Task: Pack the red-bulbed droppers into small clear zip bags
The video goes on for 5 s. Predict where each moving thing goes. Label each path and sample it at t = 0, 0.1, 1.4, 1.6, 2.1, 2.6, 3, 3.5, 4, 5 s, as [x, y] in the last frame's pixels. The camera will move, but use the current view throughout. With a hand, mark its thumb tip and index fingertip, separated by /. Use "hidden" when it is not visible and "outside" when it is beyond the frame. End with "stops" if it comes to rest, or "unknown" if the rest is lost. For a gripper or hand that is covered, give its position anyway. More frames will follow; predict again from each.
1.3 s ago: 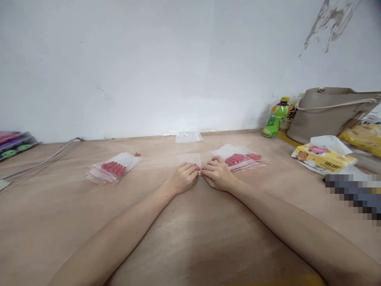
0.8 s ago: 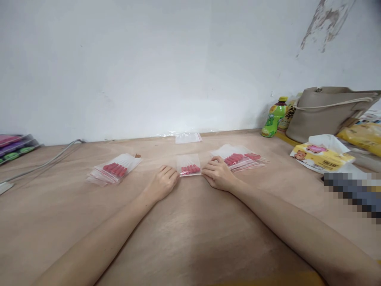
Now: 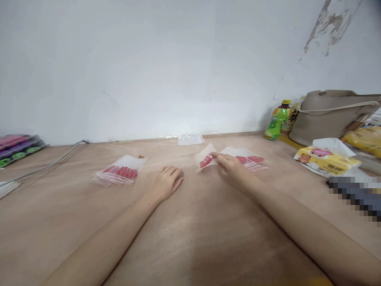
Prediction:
clear zip bag of red-bulbed droppers: [205, 158] [212, 152] [240, 156] stops
clear zip bag of red-bulbed droppers: [127, 169] [127, 169] [156, 168] [185, 164] [191, 166] [192, 166] [191, 166] [191, 164] [193, 168] [211, 161]
left hand: [183, 178]/[183, 173] [183, 177]/[183, 175] [174, 180]/[173, 172] [196, 179]/[196, 169] [191, 186]/[192, 171] [191, 186]/[193, 171] [191, 182]/[196, 175] [201, 174]/[202, 176] [193, 179]/[192, 181] [164, 175]/[163, 169]
right hand: [220, 163]/[212, 162] [228, 158]/[219, 154] [204, 176]/[201, 175] [205, 179]/[200, 173] [208, 179]/[199, 172] [206, 174]/[205, 176] [207, 173]/[206, 176] [204, 174]/[205, 175] [206, 174]/[207, 176] [222, 164]/[216, 164]

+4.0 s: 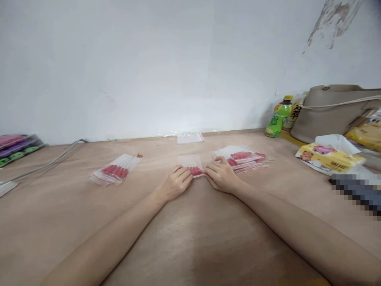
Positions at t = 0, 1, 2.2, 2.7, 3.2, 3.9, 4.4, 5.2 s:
clear zip bag of red-bulbed droppers: [191, 166] [210, 159] [217, 156] stops
clear zip bag of red-bulbed droppers: [118, 168] [118, 168] [192, 170] [190, 169] [190, 165] [190, 165] [189, 166] [191, 164]
left hand: [192, 177]/[191, 179] [162, 174]/[161, 168] [193, 184]/[193, 172] [184, 181]/[190, 177] [180, 176]/[187, 175] [175, 173]/[179, 176] [177, 174]/[183, 170] [199, 176]/[201, 177]
right hand: [206, 173]/[207, 175] [221, 162]/[215, 162] [203, 176]/[199, 173] [202, 182]/[199, 180] [204, 174]/[205, 176] [203, 173]/[205, 176] [204, 173]/[205, 176] [207, 172]/[208, 175]

